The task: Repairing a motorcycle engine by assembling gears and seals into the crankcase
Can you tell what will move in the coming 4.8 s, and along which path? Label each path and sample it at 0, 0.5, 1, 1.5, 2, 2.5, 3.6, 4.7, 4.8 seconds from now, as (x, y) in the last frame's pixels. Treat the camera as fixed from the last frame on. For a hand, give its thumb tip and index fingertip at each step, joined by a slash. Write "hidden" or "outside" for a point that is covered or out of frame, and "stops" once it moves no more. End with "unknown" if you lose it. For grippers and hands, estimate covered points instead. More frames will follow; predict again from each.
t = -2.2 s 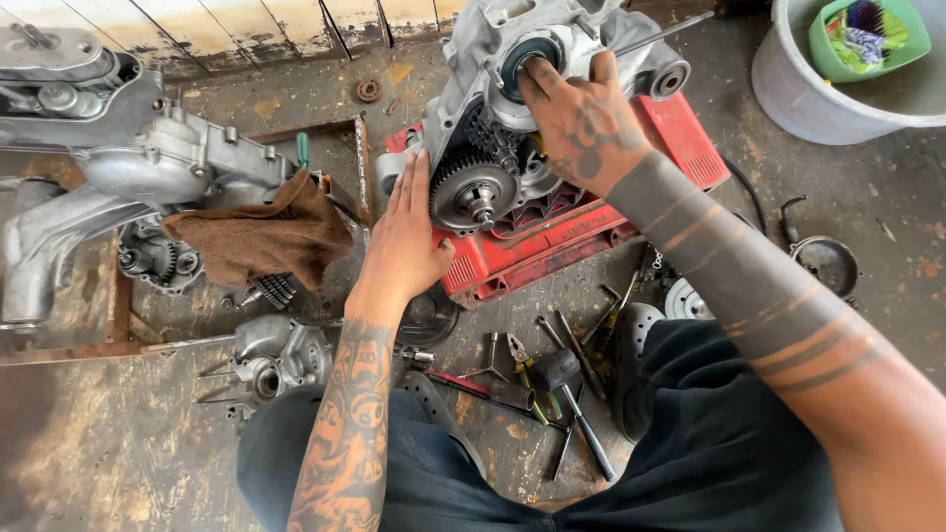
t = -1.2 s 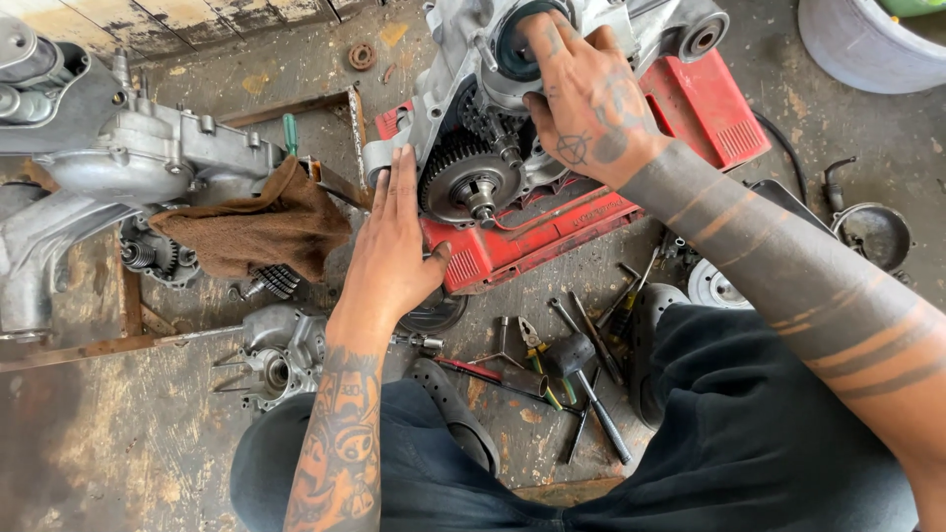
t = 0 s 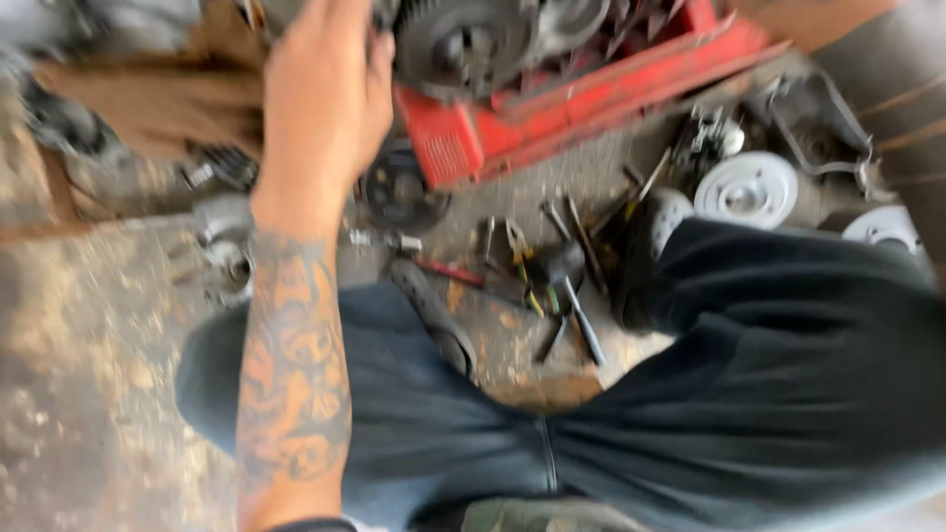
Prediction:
yellow and black screwdriver: (633, 208) (633, 208) (633, 208) (575, 186) (601, 186) (623, 177) outside outside outside
left hand: (385, 46)/(377, 5) (400, 89)/(387, 70) (424, 98)/(409, 82) (439, 92)/(412, 58) (425, 73)/outside (443, 65)/outside (438, 48)/outside (479, 31)/outside (479, 0)/outside
right hand: (743, 18)/(749, 2) (750, 107)/(722, 75) (638, 150)/(657, 160) (606, 210)/(628, 202) (631, 201)/(638, 204) (669, 164)/(670, 177) outside outside outside

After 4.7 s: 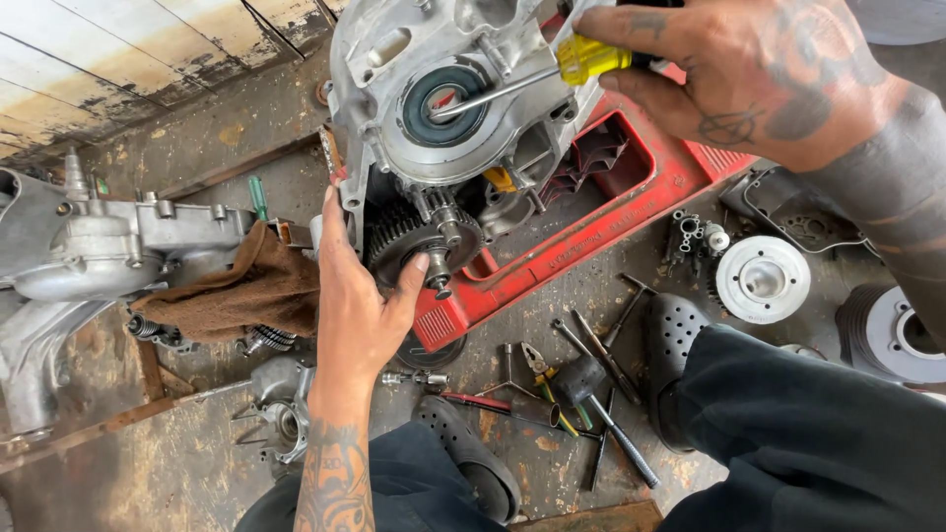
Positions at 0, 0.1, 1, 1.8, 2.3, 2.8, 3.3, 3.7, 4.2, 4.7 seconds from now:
dark round oil seal: (445, 105) (445, 105) (488, 160) (469, 310) (458, 315) (401, 330) (440, 352) (438, 351) (432, 358) (430, 359)
yellow and black screwdriver: (588, 61) (583, 51) (632, 79) (647, 233) (640, 294) (628, 300) (623, 291) (587, 297) (564, 293) (564, 293)
left hand: (424, 260)/(334, 198) (415, 250)/(330, 189) (425, 278)/(316, 236) (487, 323)/(470, 273) (470, 324)/(472, 308) (384, 327)/(382, 313) (424, 355)/(422, 346) (419, 355)/(418, 348) (418, 368)/(414, 351) (416, 370)/(411, 356)
right hand: (629, 80)/(590, 23) (626, 72)/(582, 12) (630, 122)/(613, 44) (650, 267)/(639, 222) (643, 312)/(642, 287) (630, 307)/(632, 291) (635, 296)/(623, 275) (602, 296)/(588, 280) (530, 203)/(515, 130) (489, 191)/(487, 67)

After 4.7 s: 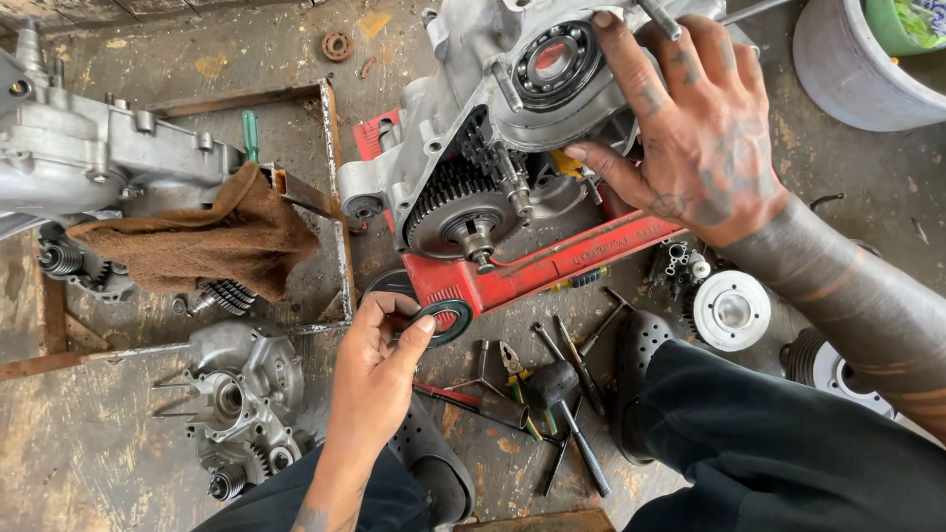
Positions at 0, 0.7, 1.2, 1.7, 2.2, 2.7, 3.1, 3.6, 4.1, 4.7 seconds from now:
dark round oil seal: (442, 321) (444, 322) (440, 320) (439, 321) (444, 321) (446, 321) (442, 315) (442, 298) (434, 287) (442, 295)
left hand: (428, 328)/(422, 315) (431, 330)/(424, 316) (426, 330)/(420, 314) (428, 330)/(422, 316) (431, 329)/(425, 315) (434, 328)/(427, 314) (429, 319)/(420, 307) (414, 310)/(413, 286) (418, 322)/(405, 288) (419, 322)/(403, 317)
right hand: (561, 145)/(604, 15) (558, 152)/(608, 13) (553, 155)/(601, 7) (568, 191)/(598, 76) (561, 224)/(558, 112) (559, 222)/(563, 103) (566, 223)/(561, 100) (583, 193)/(573, 88) (595, 179)/(575, 80) (592, 176)/(574, 77)

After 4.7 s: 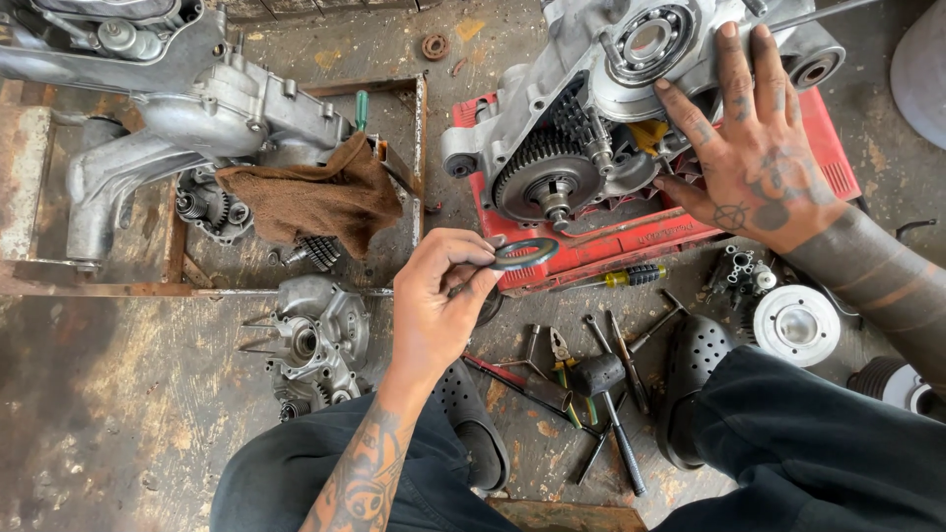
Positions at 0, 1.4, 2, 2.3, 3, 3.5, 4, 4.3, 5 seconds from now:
dark round oil seal: (523, 253) (512, 249) (506, 246) (538, 268) (660, 81) (647, 57) (653, 61) (647, 57) (636, 59)
left hand: (500, 275)/(488, 265) (492, 268)/(487, 223) (488, 269)/(482, 247) (510, 289)/(521, 290) (511, 279)/(515, 254) (511, 277)/(516, 255) stops
right hand: (664, 176)/(659, 82) (664, 170)/(660, 70) (677, 182)/(673, 84) (599, 259)/(572, 220) (700, 103)/(707, 72) (688, 71)/(692, 40) (679, 76)/(685, 83) (667, 87)/(664, 89) (651, 100)/(651, 94)

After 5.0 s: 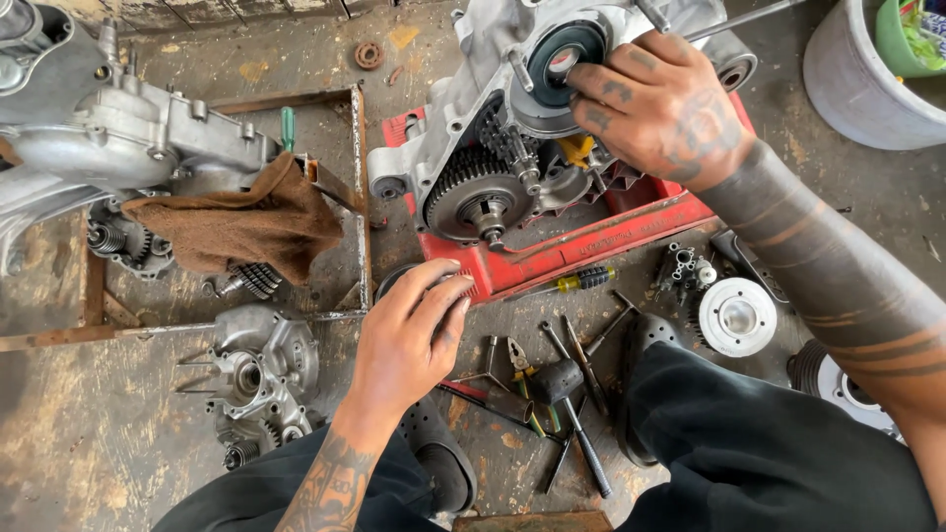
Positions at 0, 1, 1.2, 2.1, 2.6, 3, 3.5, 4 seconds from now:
dark round oil seal: (566, 62) (570, 58) (567, 56) (682, 144) (556, 301) (528, 296) stops
left hand: (462, 304)/(465, 281) (459, 305)/(463, 285) (457, 305)/(463, 286) (485, 305)/(487, 284) (540, 301)/(536, 278) (512, 302)/(510, 279) stops
right hand: (586, 104)/(585, 98) (579, 93)/(571, 79) (572, 94)/(564, 73) (699, 118)/(674, 104) (588, 287)/(569, 267) (587, 149)/(594, 75) (563, 160)/(589, 58) (570, 170)/(576, 77)

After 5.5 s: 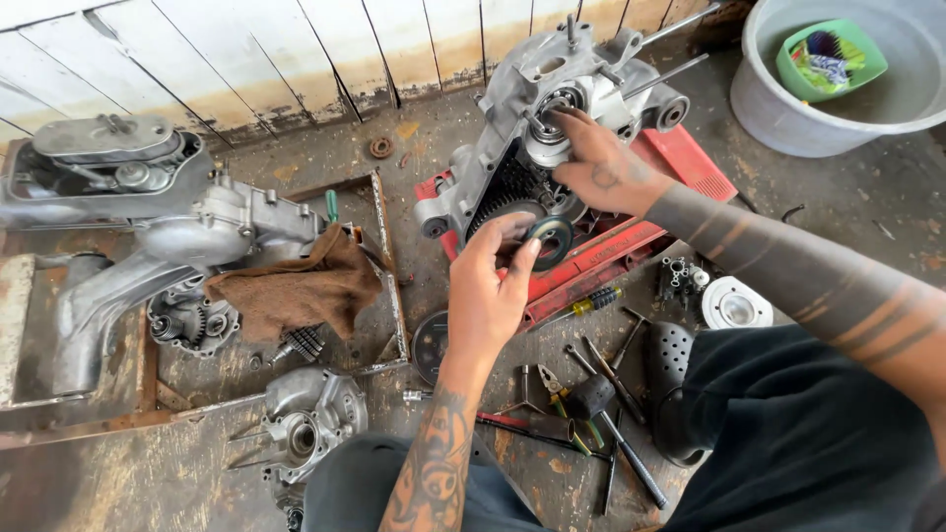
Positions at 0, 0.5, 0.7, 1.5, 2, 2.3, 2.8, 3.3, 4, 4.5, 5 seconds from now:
dark round oil seal: (545, 242) (502, 238) (502, 236) (501, 234) (504, 232) (508, 230) (505, 227) (474, 221) (447, 219) stops
left hand: (534, 245)/(531, 222) (489, 240)/(481, 215) (488, 238)/(482, 213) (487, 244)/(477, 214) (493, 242)/(483, 215) (495, 240)/(485, 214) (494, 238)/(483, 211) (463, 229)/(450, 204) (435, 226)/(417, 200) (441, 227)/(424, 202) (442, 227)/(425, 203)
right hand: (556, 170)/(548, 116) (561, 167)/(551, 110) (561, 170)/(535, 114) (560, 181)/(543, 126) (558, 192)/(543, 115) (524, 173)/(529, 114) (528, 175)/(530, 108) (545, 171)/(532, 103) (545, 161)/(517, 104) (546, 150)/(519, 104) (538, 171)/(517, 102)

